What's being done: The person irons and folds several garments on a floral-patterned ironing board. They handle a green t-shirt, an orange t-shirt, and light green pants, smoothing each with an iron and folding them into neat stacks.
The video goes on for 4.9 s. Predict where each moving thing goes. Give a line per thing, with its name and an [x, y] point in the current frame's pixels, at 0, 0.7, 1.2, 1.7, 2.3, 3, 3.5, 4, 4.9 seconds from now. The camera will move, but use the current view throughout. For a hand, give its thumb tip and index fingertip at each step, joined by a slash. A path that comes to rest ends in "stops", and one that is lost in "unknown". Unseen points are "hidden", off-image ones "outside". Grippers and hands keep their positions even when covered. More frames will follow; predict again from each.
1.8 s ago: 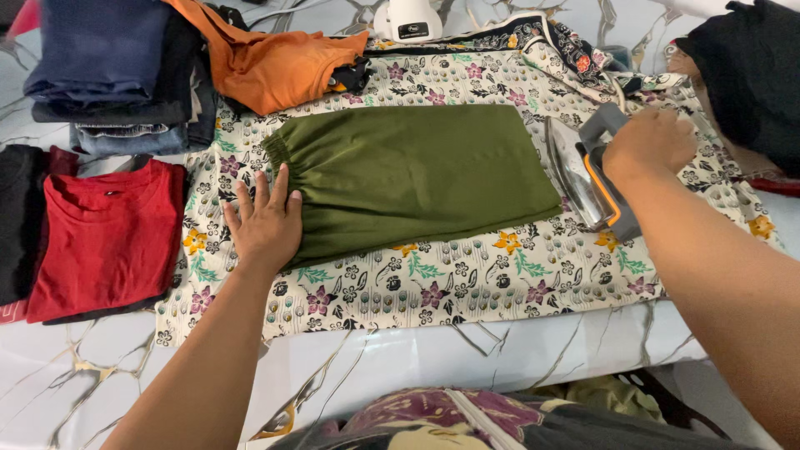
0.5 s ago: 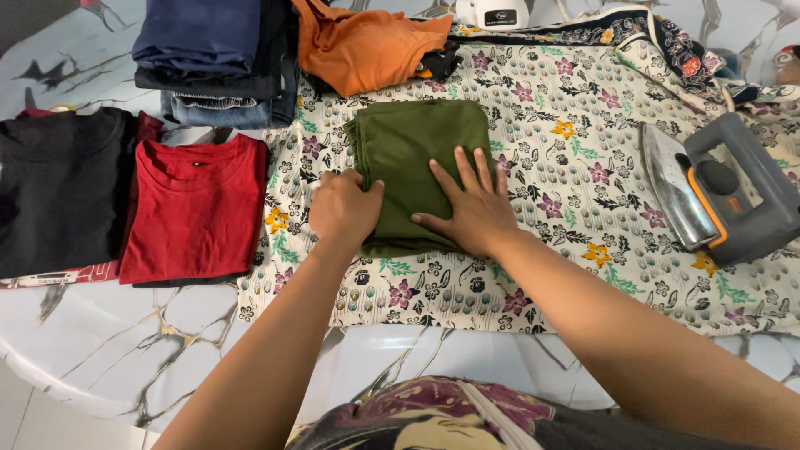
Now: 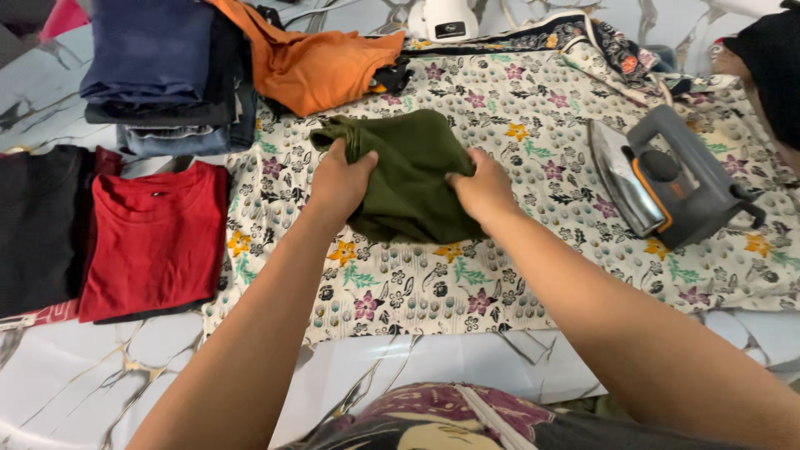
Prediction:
olive green pants: [406, 176] [474, 160] [459, 168] [467, 166] [442, 158] [60, 85] [85, 108] stops
gray and orange clothes iron: [659, 177] [652, 172] [497, 155] [575, 142] [601, 135] stops
orange t-shirt: [319, 67] [319, 67] [319, 67] [319, 67] [319, 67] [319, 67] [319, 67] [319, 67] [348, 69]
left hand: [374, 154]/[358, 148] [435, 181]/[408, 190] [425, 192]/[414, 202] [415, 175]/[403, 183] [398, 158]/[378, 140] outside outside [123, 144]/[135, 127] [316, 93]/[324, 99]
right hand: [449, 174]/[465, 147] [661, 164]/[671, 163] [505, 133]/[516, 126] [590, 116]/[606, 116] [481, 149]/[489, 141] [94, 78]/[86, 18] [84, 52]/[70, 30] [228, 58]/[217, 68] [489, 140]/[477, 140]

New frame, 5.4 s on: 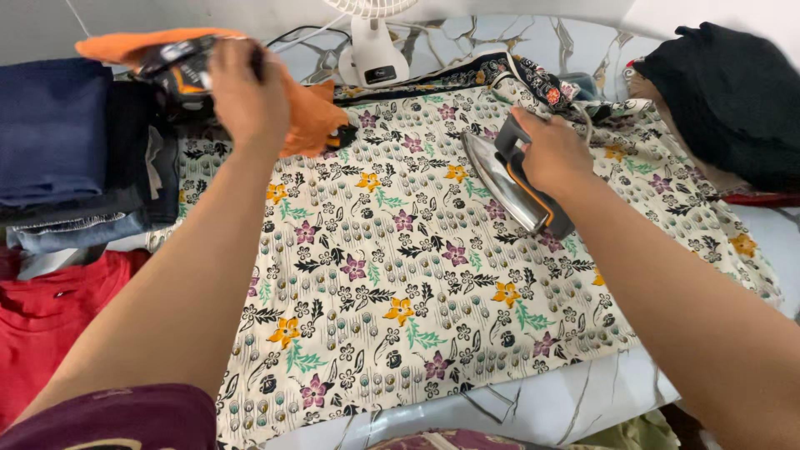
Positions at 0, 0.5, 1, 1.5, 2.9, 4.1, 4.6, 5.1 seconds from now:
gray and orange clothes iron: [522, 179] [605, 162] stops
orange t-shirt: [298, 110] [473, 140] [441, 167] [442, 174] [400, 212] [393, 34] [378, 153] [397, 183]
black garment with orange and white print: [194, 72] [416, 133] [372, 110] [338, 121] [205, 71] stops
left hand: [268, 55]/[254, 46] [427, 207]/[427, 193] [248, 69]/[278, 75] [355, 147]/[352, 188] [318, 260]/[306, 290] [203, 8]/outside [260, 218]/[249, 214] [297, 256]/[257, 233]
right hand: [528, 149]/[519, 111] [536, 116]/[544, 105] [499, 156]/[493, 158] [445, 149]/[471, 126] [512, 166]/[507, 190] unknown

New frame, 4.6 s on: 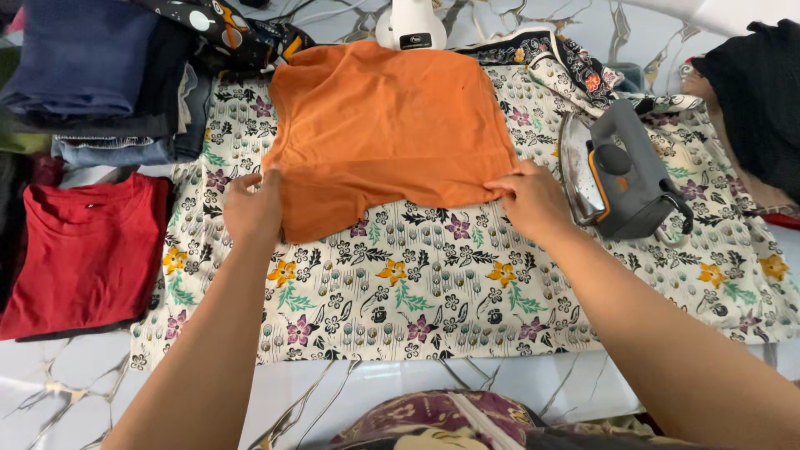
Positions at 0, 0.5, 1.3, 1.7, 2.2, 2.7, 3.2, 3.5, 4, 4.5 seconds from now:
gray and orange clothes iron: [616, 170] [616, 170] [601, 167] [418, 220] [370, 158] [354, 207] [553, 177] [517, 186] [449, 148] [575, 156]
orange t-shirt: [388, 135] [402, 167] [406, 171] [400, 160] [385, 174] [403, 167] stops
left hand: [264, 183]/[256, 178] [293, 224]/[260, 197] [294, 201]/[269, 195] [287, 220]/[283, 235] [271, 223]/[276, 242] [223, 170]/[229, 172] [349, 186]/[332, 155] [324, 181]/[298, 153] [305, 179]/[274, 156] [306, 179]/[276, 158]
right hand: [503, 193]/[488, 186] [539, 219]/[540, 213] [596, 130]/[619, 113] [410, 196]/[424, 188] [364, 128]/[384, 122] [359, 180]/[377, 175] [562, 146]/[577, 145] [522, 161]/[539, 158] [457, 122]/[470, 120] [587, 130]/[606, 126]

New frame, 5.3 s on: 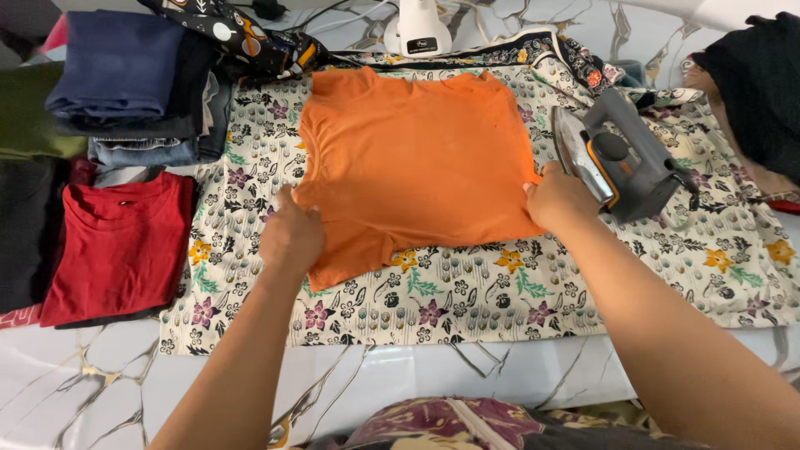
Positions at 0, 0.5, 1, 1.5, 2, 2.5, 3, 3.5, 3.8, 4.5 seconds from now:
gray and orange clothes iron: [615, 156] [615, 156] [615, 156] [615, 156] [615, 156] [615, 156] [544, 138] [388, 155] [494, 149] [468, 206]
orange t-shirt: [415, 169] [430, 209] [430, 209] [428, 209] [426, 201] [426, 201] [429, 207] [415, 206] [430, 205] [419, 201]
left hand: [315, 211]/[284, 190] [345, 226]/[318, 186] [346, 160]/[327, 142] [333, 81]/[321, 77] [383, 111]/[375, 75] [349, 143]/[318, 116] [313, 170]/[299, 188] [311, 175]/[298, 199] [318, 174]/[303, 197] [313, 177]/[301, 186]
right hand: [529, 190]/[551, 176] [511, 206]/[521, 173] [505, 160]/[506, 146] [492, 122]/[494, 105] [432, 133]/[441, 100] [550, 109]/[567, 74] [545, 120]/[563, 132] [389, 129]/[407, 124] [497, 124]/[518, 124] [481, 186]/[501, 183]

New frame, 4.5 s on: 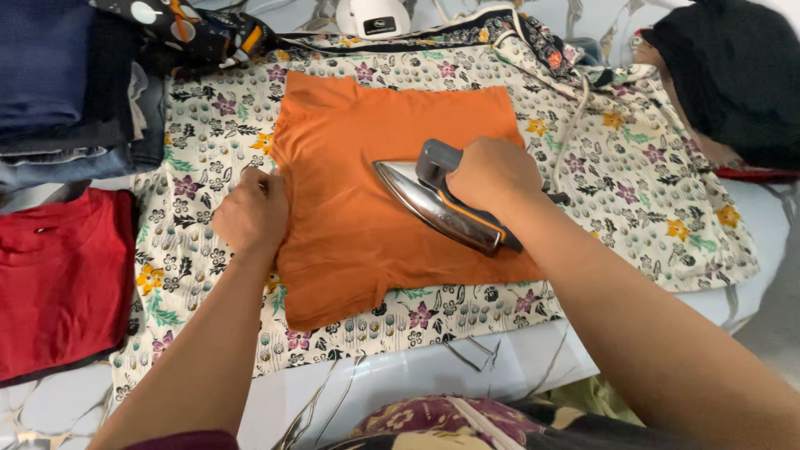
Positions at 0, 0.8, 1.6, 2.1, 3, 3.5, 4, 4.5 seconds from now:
gray and orange clothes iron: [450, 200] [628, 185] [628, 185] [628, 185] [628, 185] [628, 185] [545, 163] [357, 210]
orange t-shirt: [394, 194] [401, 182] [405, 156] [411, 158] [403, 157] [403, 157] [397, 161] [402, 171]
left hand: [275, 177]/[263, 188] [304, 275]/[328, 239] [301, 180]/[285, 175] [299, 190]/[287, 171] [312, 191]/[265, 166] [355, 184]/[325, 148] [271, 211]/[253, 249] [281, 240]/[262, 274]
right hand: [459, 176]/[479, 170] [521, 222]/[555, 216] [535, 181]/[537, 197] [533, 198]/[552, 201] [479, 171]/[498, 137] [547, 151]/[563, 106] [545, 136]/[564, 135] [362, 174]/[376, 170]

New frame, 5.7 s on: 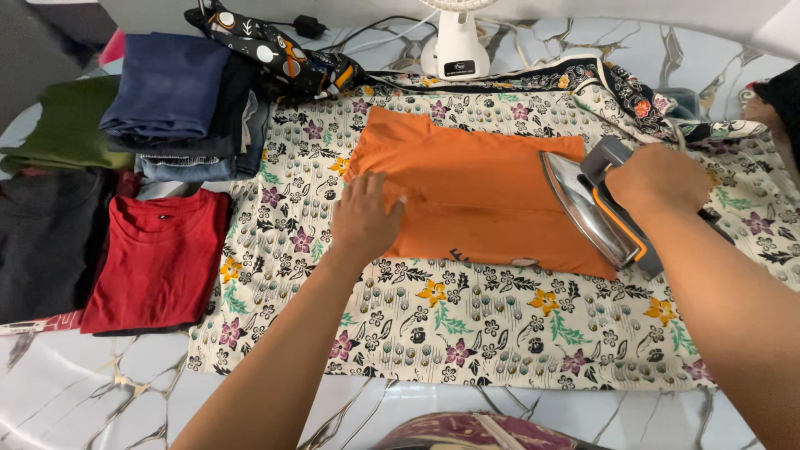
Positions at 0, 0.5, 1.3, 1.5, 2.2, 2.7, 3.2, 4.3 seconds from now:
gray and orange clothes iron: [606, 207] [648, 188] [691, 172] [691, 172] [691, 172] [691, 172] [691, 172] [499, 184]
orange t-shirt: [475, 198] [475, 198] [475, 198] [459, 183] [463, 202] [469, 207] [473, 207] [464, 211]
left hand: [399, 204]/[376, 176] [420, 213]/[401, 177] [387, 126]/[366, 98] [376, 106]/[350, 83] [343, 190]/[360, 190] [411, 189]/[394, 157] [406, 188]/[385, 158] [377, 199]/[367, 168]
right hand: [622, 176]/[645, 174] [670, 162]/[693, 161] [507, 153]/[505, 126] [527, 131]/[527, 104] [587, 187]/[566, 184] [548, 199]/[580, 171] [586, 206]/[593, 198] [498, 164]/[503, 156]

